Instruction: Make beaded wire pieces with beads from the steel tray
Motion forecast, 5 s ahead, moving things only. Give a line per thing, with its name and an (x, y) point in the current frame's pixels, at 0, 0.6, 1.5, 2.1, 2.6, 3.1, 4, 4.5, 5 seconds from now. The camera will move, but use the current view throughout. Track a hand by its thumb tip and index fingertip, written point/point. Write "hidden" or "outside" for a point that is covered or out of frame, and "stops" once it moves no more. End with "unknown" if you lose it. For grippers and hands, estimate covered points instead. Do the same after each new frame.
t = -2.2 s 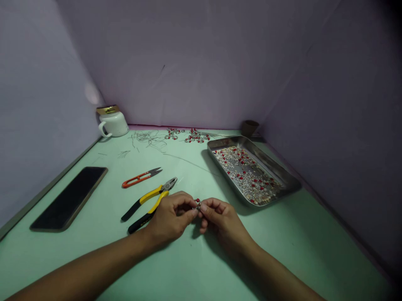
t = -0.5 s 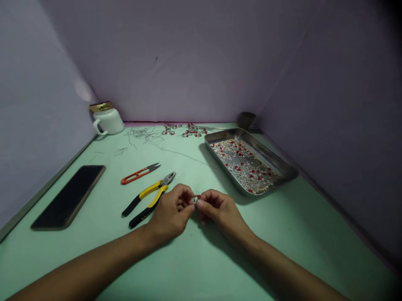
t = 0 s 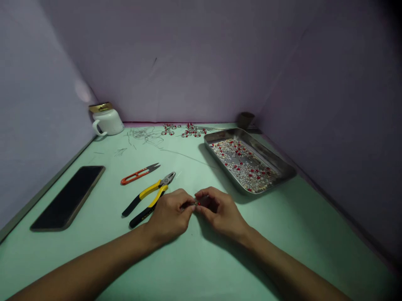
small red and silver beaded wire ring: (195, 202) (194, 203) (194, 199) (189, 197) (190, 197) (190, 201) (191, 203) (191, 200) (189, 199)
left hand: (193, 205)/(195, 208) (189, 209)/(188, 214) (190, 194)/(192, 194) (190, 204)/(190, 205) (190, 203)/(191, 203) (190, 204)/(190, 211) (191, 206)/(191, 218) (190, 206)/(195, 213) (189, 204)/(189, 207)
right hand: (197, 208)/(195, 200) (199, 210)/(194, 202) (196, 200)/(202, 190) (189, 200)/(186, 193) (190, 201)/(191, 201) (190, 203)/(190, 204) stops

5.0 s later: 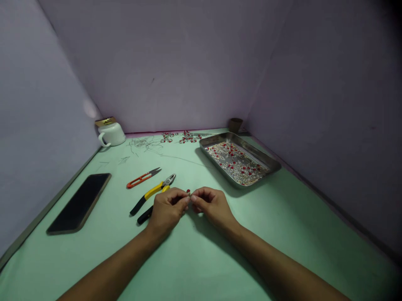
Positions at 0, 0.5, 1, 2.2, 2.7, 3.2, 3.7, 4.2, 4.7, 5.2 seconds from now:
small red and silver beaded wire ring: (189, 194) (190, 194) (189, 193) (194, 199) (194, 202) (192, 200) (189, 197) (188, 196) (190, 194) (190, 193)
left hand: (190, 198)/(190, 201) (189, 199)/(189, 202) (190, 198)/(188, 201) (194, 203)/(193, 202) (193, 204)/(195, 205) (191, 202)/(194, 204) (189, 194)/(190, 195) (188, 193)/(189, 190) (189, 196)/(188, 200) (189, 197)/(189, 202)
right hand: (190, 197)/(192, 200) (191, 198)/(193, 200) (191, 197)/(192, 199) (197, 201)/(191, 200) (198, 204)/(192, 205) (197, 203)/(191, 205) (192, 200)/(189, 199) (189, 201)/(191, 201) (191, 199)/(192, 199) (191, 199)/(191, 199)

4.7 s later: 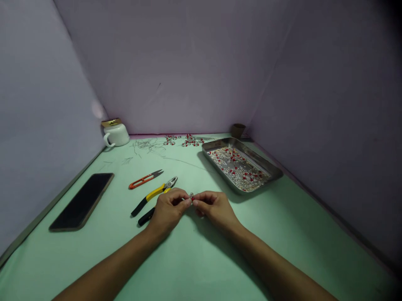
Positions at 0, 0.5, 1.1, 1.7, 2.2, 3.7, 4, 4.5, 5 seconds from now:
small red and silver beaded wire ring: (192, 197) (192, 197) (190, 194) (192, 197) (193, 199) (194, 205) (195, 196) (193, 196) (193, 200)
left hand: (190, 200)/(190, 204) (190, 201)/(191, 205) (190, 194)/(185, 200) (192, 196)/(190, 201) (195, 201)/(192, 205) (190, 210)/(190, 213) (192, 198)/(196, 197) (191, 198)/(193, 202) (191, 199)/(193, 201)
right hand: (193, 202)/(193, 202) (192, 202)/(193, 202) (196, 195)/(194, 189) (194, 197)/(196, 196) (192, 199)/(194, 196) (197, 210)/(199, 202) (194, 198)/(201, 191) (193, 197)/(195, 190) (190, 201)/(192, 201)

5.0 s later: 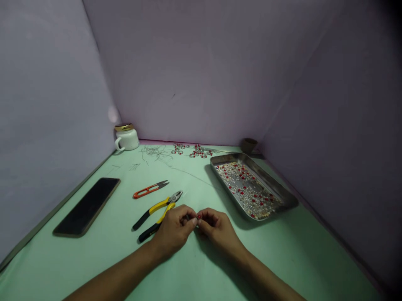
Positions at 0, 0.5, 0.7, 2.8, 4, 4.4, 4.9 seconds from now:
small red and silver beaded wire ring: (197, 221) (198, 224) (199, 222) (208, 213) (200, 211) (202, 209) (201, 215)
right hand: (194, 222)/(196, 222) (197, 224)/(198, 225) (197, 225)/(198, 223) (206, 215)/(206, 215) (200, 219)/(199, 215) (203, 212)/(202, 213) (202, 217)/(201, 216)

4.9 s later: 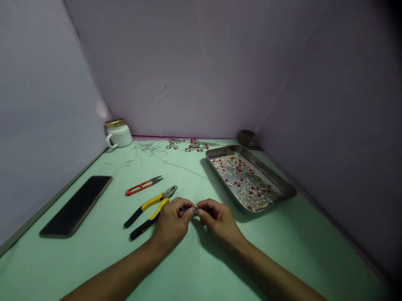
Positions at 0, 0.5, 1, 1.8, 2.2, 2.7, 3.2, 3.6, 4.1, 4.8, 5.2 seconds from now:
small red and silver beaded wire ring: (195, 209) (196, 215) (196, 215) (198, 211) (199, 210) (192, 204) (196, 219) (202, 215) (200, 220) (200, 222) (199, 228)
left hand: (193, 209)/(195, 211) (192, 217)/(194, 218) (193, 218)/(193, 222) (195, 215)/(197, 210) (200, 219)/(204, 202) (194, 213)/(197, 202) (199, 231)/(202, 216) (199, 216)/(203, 209) (201, 227)/(202, 216) (198, 232)/(205, 218) (198, 238)/(206, 220)
right hand: (196, 211)/(195, 210) (200, 217)/(194, 217) (200, 219)/(191, 215) (200, 214)/(199, 215) (198, 215)/(202, 219) (200, 248)/(213, 264) (187, 268)/(197, 272) (177, 273)/(191, 259) (179, 262)/(190, 259) (183, 262)/(193, 266) (195, 268)/(218, 283)

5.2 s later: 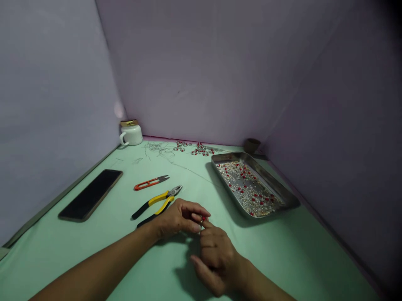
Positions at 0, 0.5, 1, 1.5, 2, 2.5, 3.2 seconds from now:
small red and silver beaded wire ring: (202, 224) (201, 224) (194, 200) (192, 202) (200, 206) (202, 206) (201, 209)
left hand: (201, 233)/(209, 217) (201, 235)/(208, 222) (197, 205)/(200, 197) (193, 196)/(200, 197) (200, 204)/(202, 203) (203, 206)/(201, 207) (201, 213)/(199, 211)
right hand: (197, 259)/(217, 275) (197, 259)/(216, 277) (198, 241)/(209, 262) (211, 208)/(208, 208) (206, 208)/(204, 200) (204, 207)/(203, 204) (201, 209)/(202, 207)

